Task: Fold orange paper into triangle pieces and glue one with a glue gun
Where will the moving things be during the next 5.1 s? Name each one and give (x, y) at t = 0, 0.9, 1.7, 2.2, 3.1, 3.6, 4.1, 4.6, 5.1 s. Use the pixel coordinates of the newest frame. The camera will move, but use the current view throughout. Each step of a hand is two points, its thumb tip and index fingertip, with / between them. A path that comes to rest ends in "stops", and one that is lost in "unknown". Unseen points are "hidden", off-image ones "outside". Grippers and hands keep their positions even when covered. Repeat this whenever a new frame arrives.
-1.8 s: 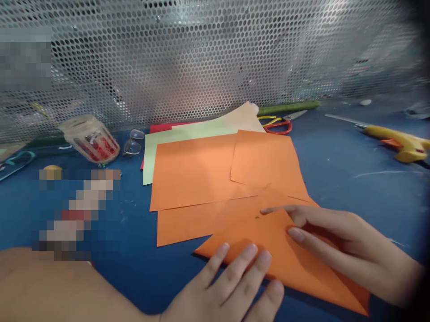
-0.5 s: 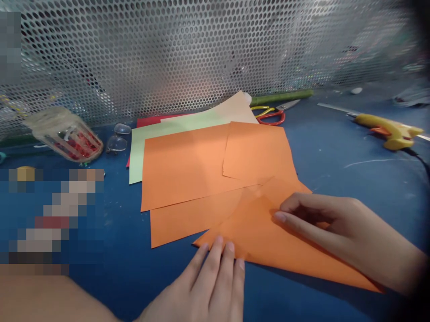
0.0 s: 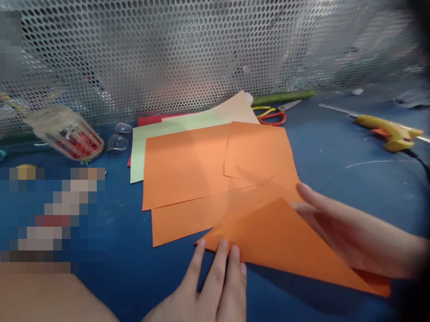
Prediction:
folded orange paper sheet: (282, 240) (272, 235) stops
left hand: (229, 282)/(241, 261) (238, 284)/(227, 256) (241, 289)/(229, 254) (234, 283)/(229, 254) (226, 273)/(225, 250) (241, 285)/(232, 246) (230, 279)/(238, 247) (227, 279)/(243, 249) (243, 289)/(244, 249)
right hand: (281, 183)/(251, 212) (272, 221)/(256, 216) (279, 226)/(258, 215) (284, 229)/(261, 212) unknown

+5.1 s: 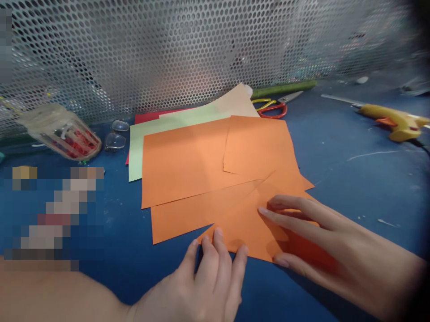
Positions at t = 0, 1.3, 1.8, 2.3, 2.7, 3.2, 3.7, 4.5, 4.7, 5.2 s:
folded orange paper sheet: (270, 229) (276, 227) (280, 224) (324, 244) (291, 269) (281, 278) (250, 243) (217, 309) (213, 289) (215, 278)
right hand: (276, 245)/(255, 215) (328, 261)/(298, 221) (340, 262)/(308, 243) (317, 205)/(291, 187) (291, 229)/(267, 201) outside/(257, 246) (281, 292)/(278, 304) outside/(262, 318) (273, 301)/(279, 305) (259, 281)/(229, 224)

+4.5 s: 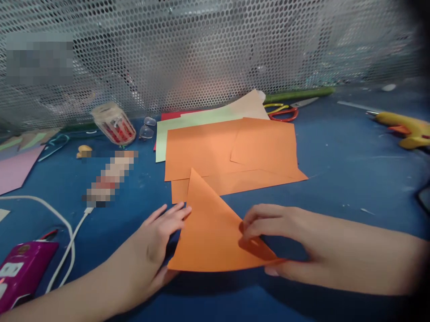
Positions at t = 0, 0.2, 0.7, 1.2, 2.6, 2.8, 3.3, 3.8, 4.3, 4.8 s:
folded orange paper sheet: (214, 233) (212, 223) (214, 219) (214, 217) (214, 222) (214, 222) (212, 222) (210, 223) stops
left hand: (176, 245)/(189, 225) (179, 248)/(186, 230) (170, 241)/(197, 241) (174, 244)/(196, 239) (170, 243)/(199, 247) (171, 247)/(198, 246) (170, 253)/(202, 244) (171, 250)/(194, 244) (172, 252)/(203, 245) (188, 259)/(205, 235)
right hand: (255, 259)/(243, 242) (250, 228)/(256, 239) (243, 221)/(229, 192) (253, 236)/(240, 237) (259, 226)/(242, 248) (257, 239)/(241, 249) (256, 240)/(240, 242) (259, 249)/(242, 254) (256, 252)/(226, 250) (251, 253)/(226, 250)

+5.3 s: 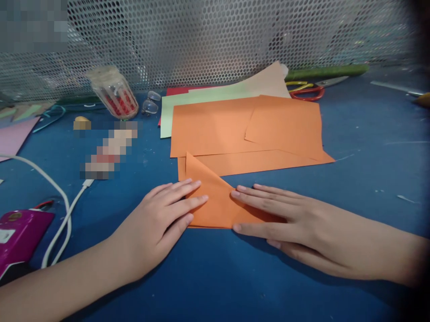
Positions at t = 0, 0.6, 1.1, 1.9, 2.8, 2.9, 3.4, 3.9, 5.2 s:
left hand: (187, 210)/(208, 201) (181, 213)/(210, 199) (187, 209)/(208, 180) (208, 211)/(214, 176) (216, 229)/(212, 175) (213, 227)/(212, 175) (209, 227)/(210, 174) (211, 224)/(212, 174) (210, 223)/(216, 178)
right hand: (269, 235)/(231, 229) (275, 227)/(233, 227) (278, 232)/(235, 230) (273, 233)/(227, 229) (235, 238)/(199, 228) (236, 237)/(201, 229) (244, 230)/(213, 236) (254, 222)/(227, 230) (288, 220)/(257, 227)

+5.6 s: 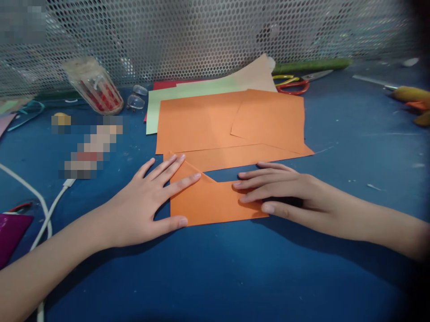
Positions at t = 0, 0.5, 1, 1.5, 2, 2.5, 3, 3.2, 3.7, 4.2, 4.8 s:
folded orange paper sheet: (207, 199) (208, 192) (207, 196) (206, 196) (205, 199) (202, 200) (201, 197) (201, 198) (205, 195) (191, 196) (200, 263)
left hand: (189, 219)/(199, 174) (177, 220)/(217, 227) (174, 218)/(198, 228) (187, 222)/(207, 225) (125, 228)/(178, 233) (146, 240)/(187, 235) (169, 246)/(203, 228) (168, 245)/(204, 227) (163, 241)/(203, 226) (168, 219)/(174, 174) (152, 222)/(156, 232)
right hand: (258, 210)/(235, 204) (257, 211)/(232, 218) (257, 210)/(233, 216) (260, 205)/(233, 217) (261, 206)/(232, 218) (264, 208)/(232, 221) (254, 219)/(216, 226) (269, 216)/(229, 223) (313, 216)/(271, 220) (197, 231)/(182, 173) (241, 262)/(224, 222)

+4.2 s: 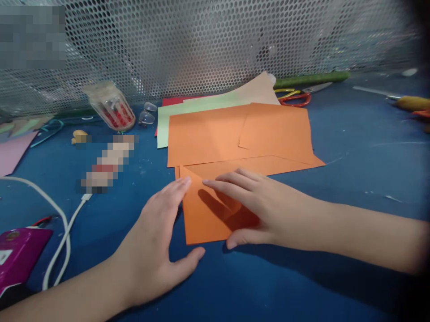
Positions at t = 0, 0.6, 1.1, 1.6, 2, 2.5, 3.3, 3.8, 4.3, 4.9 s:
folded orange paper sheet: (212, 210) (237, 280) (264, 274) (246, 266) (248, 268) (246, 260) (245, 252) stops
left hand: (189, 234)/(195, 189) (186, 238)/(188, 248) (221, 253)/(241, 248) (264, 293)/(229, 217) (224, 237)/(228, 206) (217, 233)/(228, 205) (216, 233)/(231, 207) (217, 234)/(230, 206) (216, 234)/(230, 207) (212, 241)/(236, 214)
right hand: (220, 246)/(200, 187) (283, 279)/(253, 238) (258, 202)/(251, 186) (263, 211)/(233, 198) (265, 213)/(234, 203) (269, 213)/(236, 205) stops

